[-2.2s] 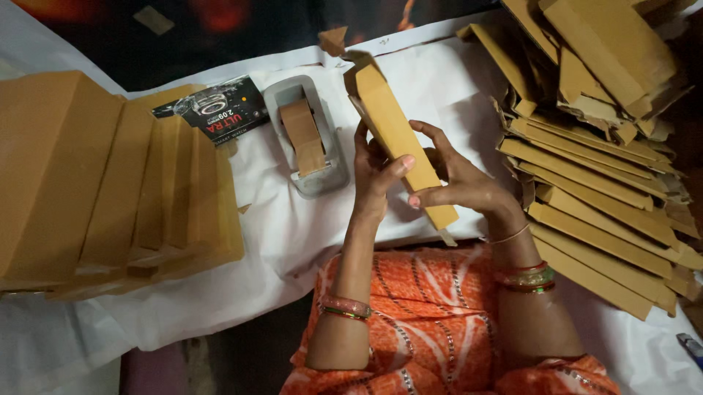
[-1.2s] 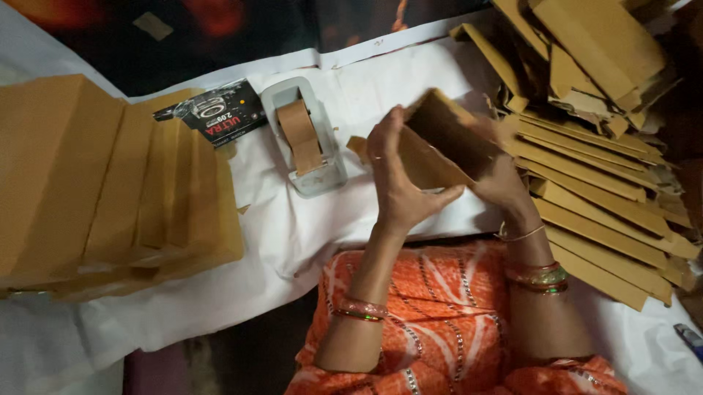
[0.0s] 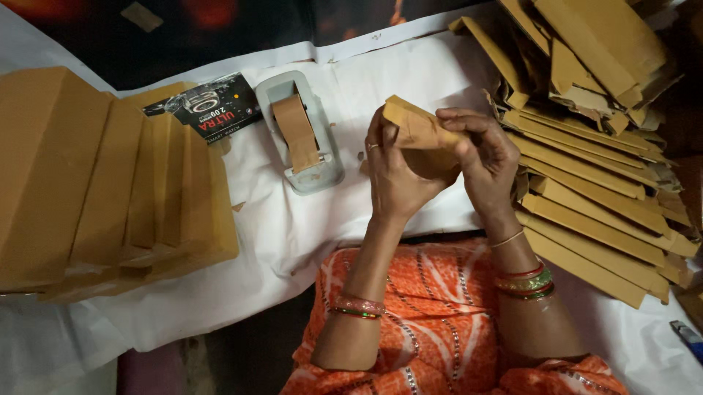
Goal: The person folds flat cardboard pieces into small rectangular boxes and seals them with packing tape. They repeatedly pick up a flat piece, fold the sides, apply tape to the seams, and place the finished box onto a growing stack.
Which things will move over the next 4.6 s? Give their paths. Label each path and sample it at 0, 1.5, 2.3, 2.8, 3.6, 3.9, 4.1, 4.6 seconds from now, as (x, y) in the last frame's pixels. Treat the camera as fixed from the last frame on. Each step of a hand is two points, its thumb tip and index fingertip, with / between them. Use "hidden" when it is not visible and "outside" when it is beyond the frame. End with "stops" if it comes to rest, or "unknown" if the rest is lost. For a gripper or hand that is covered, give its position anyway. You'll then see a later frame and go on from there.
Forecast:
left hand: (457, 167)/(395, 113) (461, 162)/(401, 111) (458, 158)/(399, 110) (458, 164)/(378, 104) (455, 156)/(401, 111) (452, 165)/(404, 124) (445, 154)/(402, 119) (448, 157)/(396, 108)
right hand: (453, 138)/(449, 124) (438, 141)/(452, 128) (444, 130)/(449, 124) (439, 129)/(448, 117) (443, 133)/(443, 120) (443, 139)/(440, 122) (426, 150)/(438, 125) (427, 154)/(436, 139)

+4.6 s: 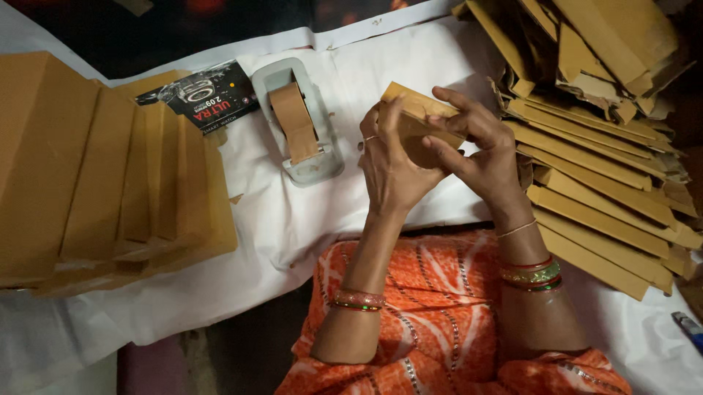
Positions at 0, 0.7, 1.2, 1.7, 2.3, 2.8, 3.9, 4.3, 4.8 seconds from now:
small brown cardboard box: (423, 125) (398, 134) (459, 104) (395, 128) (412, 134) (404, 142) (418, 139) stops
left hand: (449, 148)/(397, 98) (343, 123)/(323, 106) (378, 118)/(390, 134) (414, 125)/(376, 92) (403, 123)/(356, 107) (397, 123)/(364, 101) (392, 123)/(367, 96) (390, 123)/(399, 113) (407, 126)/(395, 120)
right hand: (429, 145)/(437, 130) (553, 96)/(569, 66) (435, 140)/(458, 105) (422, 169)/(412, 107) (427, 125)/(469, 86) (439, 115)/(452, 85) (446, 111)/(446, 97) (431, 122)/(432, 110) (426, 142)/(428, 118)

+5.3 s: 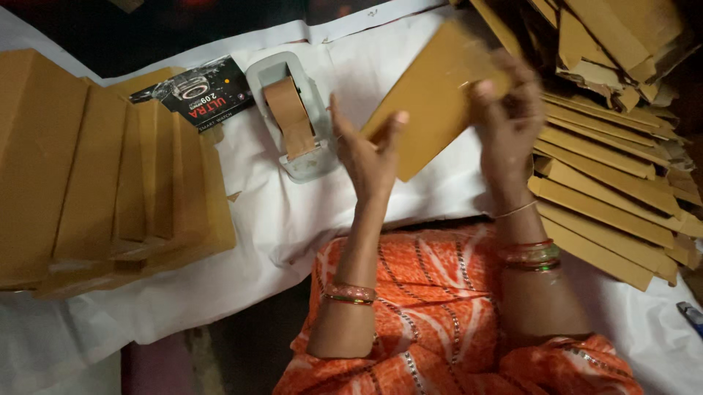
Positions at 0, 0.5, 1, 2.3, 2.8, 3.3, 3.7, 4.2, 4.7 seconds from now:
small brown cardboard box: (437, 99) (420, 101) (443, 99) (412, 153) (414, 117) (418, 121) (415, 149) (416, 145) (415, 127)
left hand: (403, 117)/(328, 97) (377, 116)/(342, 97) (401, 124)/(384, 87) (369, 137)/(354, 138) (358, 127)/(344, 116) (366, 121)/(342, 124) (379, 125)/(357, 147) (364, 126)/(367, 156) (342, 120)/(346, 111)
right hand: (481, 86)/(498, 58) (486, 92)/(485, 91) (528, 73)/(483, 86) (450, 132)/(475, 111) (475, 92)/(476, 77) (478, 97)/(477, 98) (458, 144)/(471, 117) (451, 110)/(455, 112) (458, 98)/(468, 104)

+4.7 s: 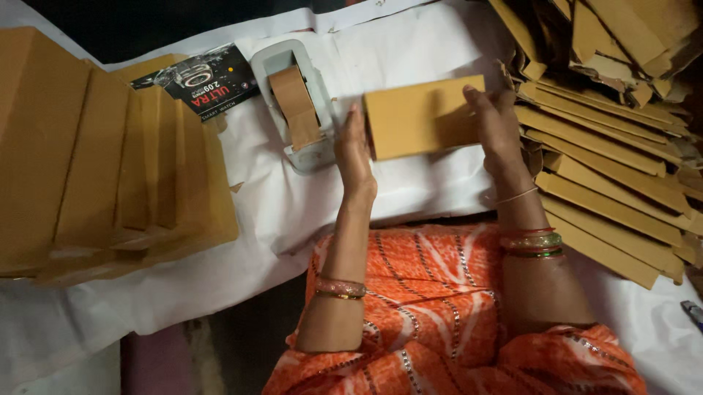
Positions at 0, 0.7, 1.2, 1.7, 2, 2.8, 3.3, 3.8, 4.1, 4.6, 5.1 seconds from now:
small brown cardboard box: (424, 117) (481, 96) (451, 73) (399, 71) (389, 65) (403, 91) (403, 91) (403, 91) (403, 91) (403, 91) (404, 78)
strip of brown packing tape: hidden hidden hidden hidden hidden hidden hidden (309, 143) (316, 144) (405, 118) (540, 61)
left hand: (350, 108)/(353, 98) (442, 139)/(426, 100) (417, 148)/(414, 95) (395, 108)/(386, 94) (400, 107)/(383, 92) (320, 179)/(270, 107) (308, 154)/(287, 95) (309, 151)/(290, 102) (307, 156)/(294, 103) (331, 140)/(323, 88) (438, 126)/(470, 52)
right hand: (470, 88)/(479, 95) (580, 64)/(538, 55) (470, 76)/(463, 74) (450, 86)/(436, 58) (436, 106)/(437, 69) (341, 125)/(350, 116) (309, 131)/(317, 122) (314, 149)/(322, 157) (315, 160)/(322, 158) (411, 119)/(412, 116) (535, 65)/(546, 70)

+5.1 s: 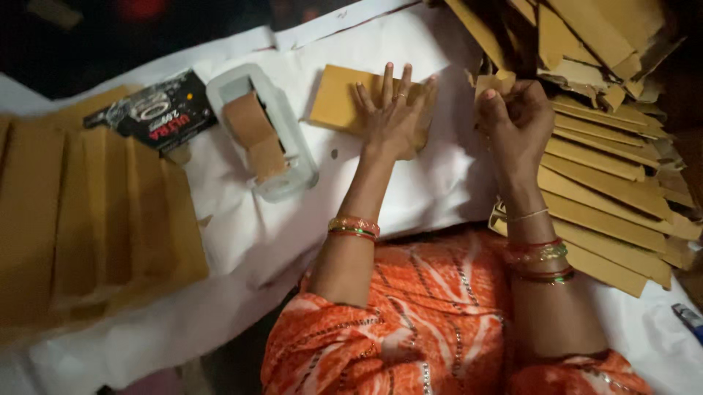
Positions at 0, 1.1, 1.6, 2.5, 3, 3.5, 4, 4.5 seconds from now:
small brown cardboard box: (368, 106) (377, 176) (357, 195) (363, 188) (371, 186) (372, 183) (362, 192) (367, 199)
strip of brown packing tape: (494, 86) (387, 150) (361, 164) (372, 159) (370, 149) (378, 142) (363, 147) (372, 157)
left hand: (407, 150)/(430, 77) (400, 184)/(362, 128) (392, 192)/(359, 144) (381, 180)/(363, 188) (374, 158)/(337, 185) (368, 161)/(330, 134) (359, 159)/(327, 124) (363, 161)/(354, 149)
right hand: (490, 90)/(500, 94) (405, 165)/(411, 154) (372, 188)/(366, 168) (381, 163)/(389, 146) (385, 164)/(391, 133) (391, 134)/(429, 90) (369, 159)/(356, 143) (384, 165)/(384, 152)

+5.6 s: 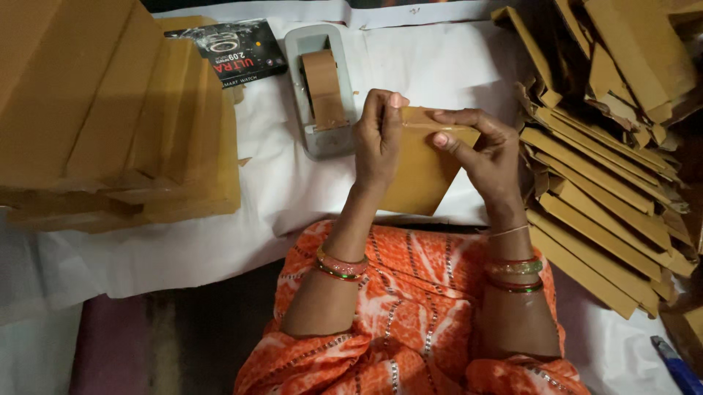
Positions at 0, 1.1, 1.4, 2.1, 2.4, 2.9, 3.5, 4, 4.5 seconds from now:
small brown cardboard box: (424, 160) (442, 96) (434, 84) (612, 51) (639, 28) (663, 19) stops
flattened brown cardboard box: (637, 55) (637, 55) (637, 55) (637, 55) (636, 56) (636, 57) (629, 44) (418, 101) (448, 85)
left hand: (395, 98)/(399, 108) (428, 107)/(420, 115) (432, 108)/(422, 109) (454, 129)/(426, 112) (456, 145)/(427, 118) (449, 147)/(427, 122) (449, 143)/(431, 124) (420, 126)/(409, 119) (425, 120)/(421, 118)
right hand: (435, 139)/(440, 119) (432, 154)/(451, 113) (442, 153)/(450, 117) (578, 108)/(574, 107) (660, 50)/(666, 48) (636, 95)/(660, 90) (636, 61)/(644, 54) (458, 135)/(462, 125) (468, 146)/(495, 92)

